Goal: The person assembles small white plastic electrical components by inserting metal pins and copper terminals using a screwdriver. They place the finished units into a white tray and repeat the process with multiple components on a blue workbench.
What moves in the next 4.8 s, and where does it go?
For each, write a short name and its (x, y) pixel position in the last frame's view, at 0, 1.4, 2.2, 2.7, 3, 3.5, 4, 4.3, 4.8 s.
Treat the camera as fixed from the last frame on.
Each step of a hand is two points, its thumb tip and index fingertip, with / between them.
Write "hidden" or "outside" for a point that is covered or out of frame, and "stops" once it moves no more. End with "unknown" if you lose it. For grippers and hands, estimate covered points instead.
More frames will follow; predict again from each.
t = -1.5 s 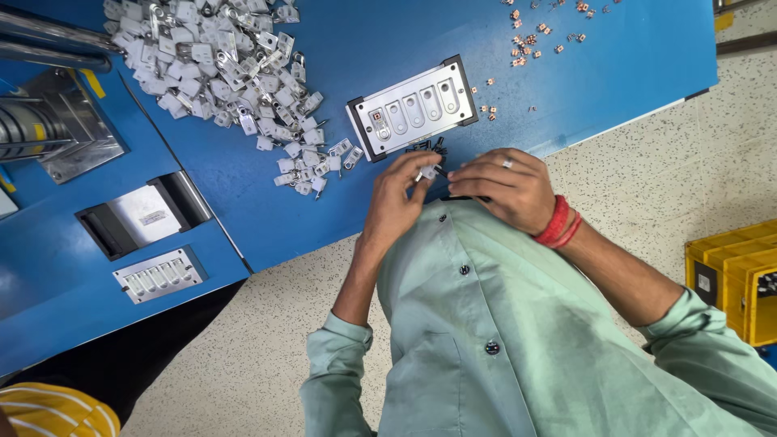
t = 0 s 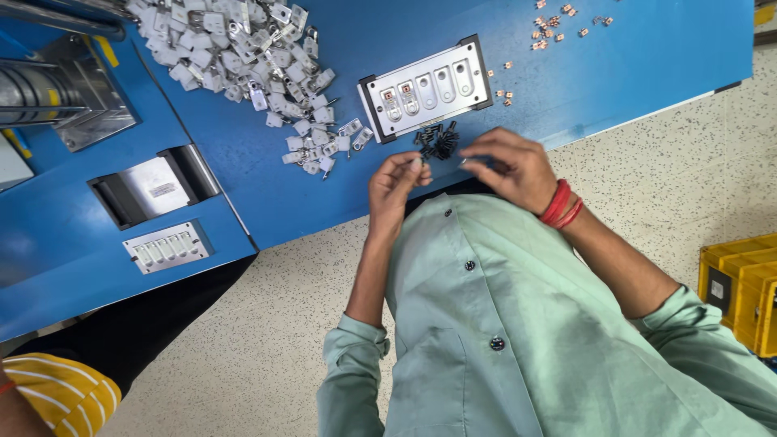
black tweezers: hidden (453, 175) (477, 178) (469, 174) (469, 149) (536, 128) (498, 77) (521, 114) (455, 163)
white plastic component with metal tab: (362, 138) (364, 161) (429, 165) (432, 165) (428, 136) (418, 97) stops
left hand: (414, 162)/(420, 154) (370, 162)/(361, 158) (441, 166)/(441, 145) (442, 168)/(445, 142) (432, 145)/(430, 118) (417, 121)/(408, 106) (413, 149)/(405, 140) (415, 164)/(406, 154) (428, 169)/(425, 162)
right hand: (469, 170)/(467, 153) (438, 195)/(437, 177) (479, 187)/(477, 181) (470, 186)/(465, 178) (481, 168)/(483, 167) (525, 127)/(523, 120) (486, 86)/(492, 72) (493, 124)/(500, 120) (436, 174)/(433, 156)

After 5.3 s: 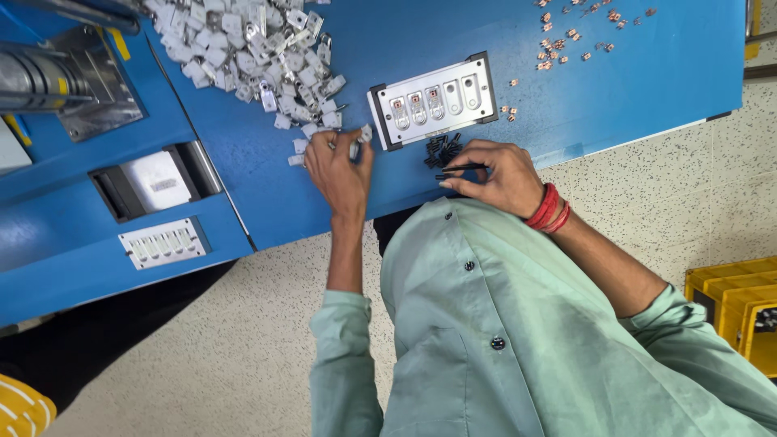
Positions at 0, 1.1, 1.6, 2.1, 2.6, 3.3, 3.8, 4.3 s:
black tweezers: (464, 169) (482, 160) (483, 162) (478, 174) (514, 140) (527, 86) (502, 158) (483, 172)
white plastic component with metal tab: (362, 136) (441, 159) (440, 171) (444, 166) (442, 92) (444, 98) stops
left hand: (367, 146)/(354, 131) (444, 163)/(444, 139) (453, 176)/(452, 154) (455, 176)/(459, 149) (452, 99)/(439, 72) (424, 171)/(425, 158) stops
right hand: (447, 186)/(451, 172) (460, 174)/(466, 165) (466, 169)/(464, 156) (481, 186)/(477, 178) (522, 154)/(528, 150) (505, 86)/(518, 75) (484, 166)/(483, 156) (469, 180)/(460, 167)

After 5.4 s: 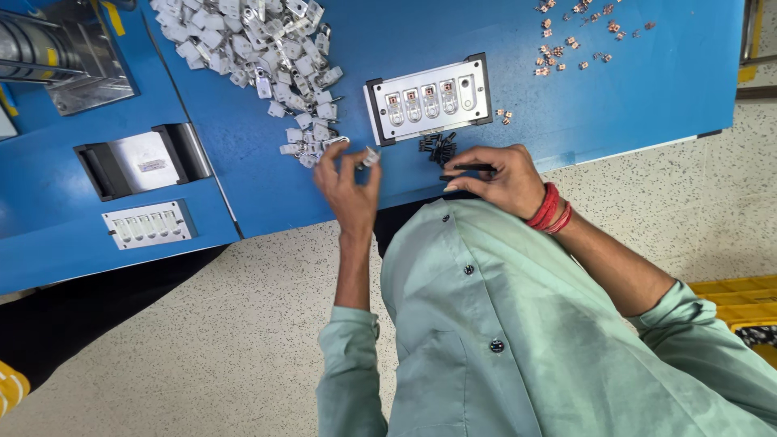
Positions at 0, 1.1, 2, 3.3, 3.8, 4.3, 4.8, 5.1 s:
black tweezers: (469, 169) (493, 180) (495, 110) (396, 149) (466, 135) (575, 139) (527, 132) (510, 123)
white five-slot tray: (430, 102) (430, 102) (422, 114) (104, 175) stops
white five-slot tray: (147, 225) (147, 225) (147, 225) (110, 239) (237, 245) (439, 113) (411, 103) (411, 103)
white plastic component with metal tab: (369, 158) (450, 164) hidden hidden hidden hidden hidden hidden
left hand: (375, 161)/(364, 157) (460, 174)/(459, 147) (422, 130)/(416, 120) (196, 254)/(135, 203) (291, 261)/(245, 212) (500, 145)/(464, 71) (462, 156)/(439, 143) (446, 171)/(432, 166)
right hand: (452, 187)/(451, 165) (486, 181)/(484, 174) (465, 131)/(483, 90) (377, 148)/(385, 139) (444, 121)/(454, 107) (555, 128)/(562, 120) (512, 143)/(515, 125) (499, 135)/(504, 121)

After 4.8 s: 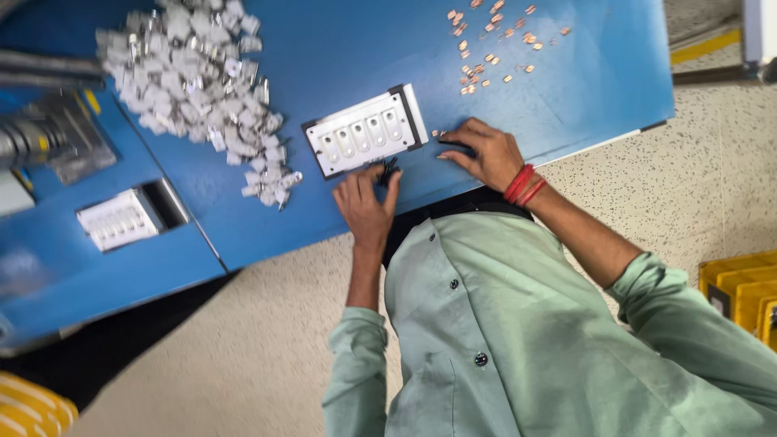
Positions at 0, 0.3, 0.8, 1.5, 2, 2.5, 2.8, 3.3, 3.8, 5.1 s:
black tweezers: (458, 146) (444, 138) (442, 170) (375, 198) (367, 202) (373, 190) (363, 211) (356, 211) (381, 197) (378, 208)
white plastic component with metal tab: hidden hidden hidden (269, 177) (270, 177) (344, 199) (342, 197) (341, 202) (284, 150) (298, 154)
left hand: (401, 174)/(376, 166) (394, 188)/(379, 185) (380, 194)/(377, 185) (358, 196)/(356, 182) (288, 172)/(271, 167) (354, 204)/(351, 180) (354, 197)/(352, 174) (354, 206)/(353, 181) (295, 154)/(278, 130) (370, 202)/(378, 185)
right hand: (444, 158)/(445, 140) (436, 150)/(438, 136) (420, 183)/(424, 170) (365, 214)/(364, 195) (354, 210)/(353, 197) (357, 201)/(359, 189) (373, 219)/(365, 213) (365, 222)/(353, 214) (386, 206)/(386, 199) (368, 214)/(362, 199)

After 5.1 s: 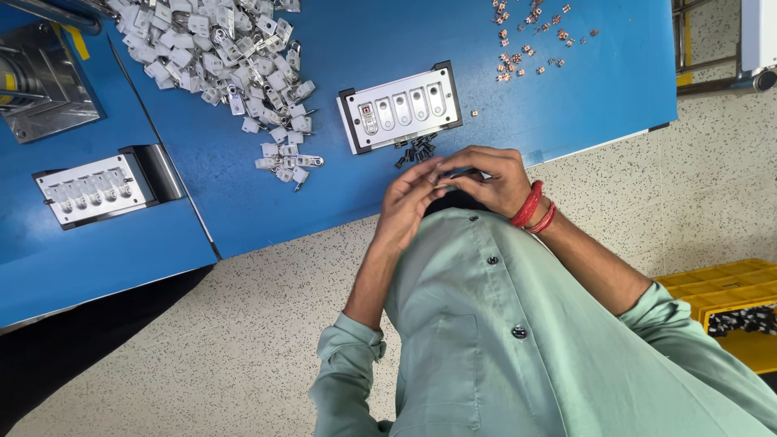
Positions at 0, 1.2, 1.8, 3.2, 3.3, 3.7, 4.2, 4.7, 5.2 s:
black tweezers: (461, 174) (446, 179) (433, 178) (467, 155) (464, 155) (458, 158) (497, 138) (447, 127) (405, 118)
white plastic component with metal tab: hidden (302, 182) (310, 179) (431, 153) (428, 153) (425, 154) (394, 102) (380, 91) (366, 80)
left hand: (431, 176)/(439, 160) (429, 183)/(430, 185) (326, 180)/(308, 177) (442, 163)/(439, 138) (438, 162)/(437, 139) (429, 166)/(434, 139) (402, 118)/(385, 88) (389, 161)/(388, 150) (369, 130)/(371, 116)
right hand: (448, 181)/(445, 164) (433, 192)/(426, 176) (420, 191)/(418, 182) (482, 171)/(474, 161) (481, 172)/(473, 160) (476, 169)/(462, 161) (501, 143)/(500, 136) (459, 111)/(462, 109) (382, 138)/(385, 125)

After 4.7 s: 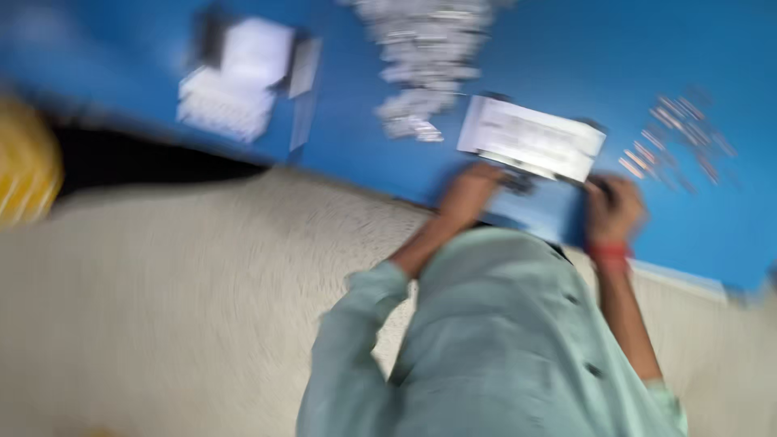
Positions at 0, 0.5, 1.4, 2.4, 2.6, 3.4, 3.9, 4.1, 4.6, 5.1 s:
black tweezers: (585, 190) (549, 159) (572, 206) (537, 189) (542, 188) (575, 201) (580, 187) (621, 186) (673, 210) (666, 153)
white plastic component with metal tab: (548, 125) (546, 109) stops
white plastic component with metal tab: hidden hidden (430, 111) (467, 118) (476, 133) (527, 168) (539, 169) (548, 121) (557, 115) (557, 115)
left hand: (498, 186)/(503, 176) (510, 149)/(516, 139) (481, 152)/(477, 144) (473, 129)/(461, 109) (481, 144)/(474, 123) (541, 176)/(548, 155) (543, 179)/(561, 159) (558, 138)/(559, 110) (520, 161)/(539, 152) (524, 156)/(537, 145)
right hand: (590, 185)/(594, 185) (517, 162)/(526, 154) (540, 207)/(553, 195) (500, 203)/(520, 193) (506, 196)/(527, 186) (559, 200)/(564, 190) (574, 198)/(579, 190) (605, 190)/(620, 184) (657, 198)/(653, 195) (645, 142)/(663, 140)

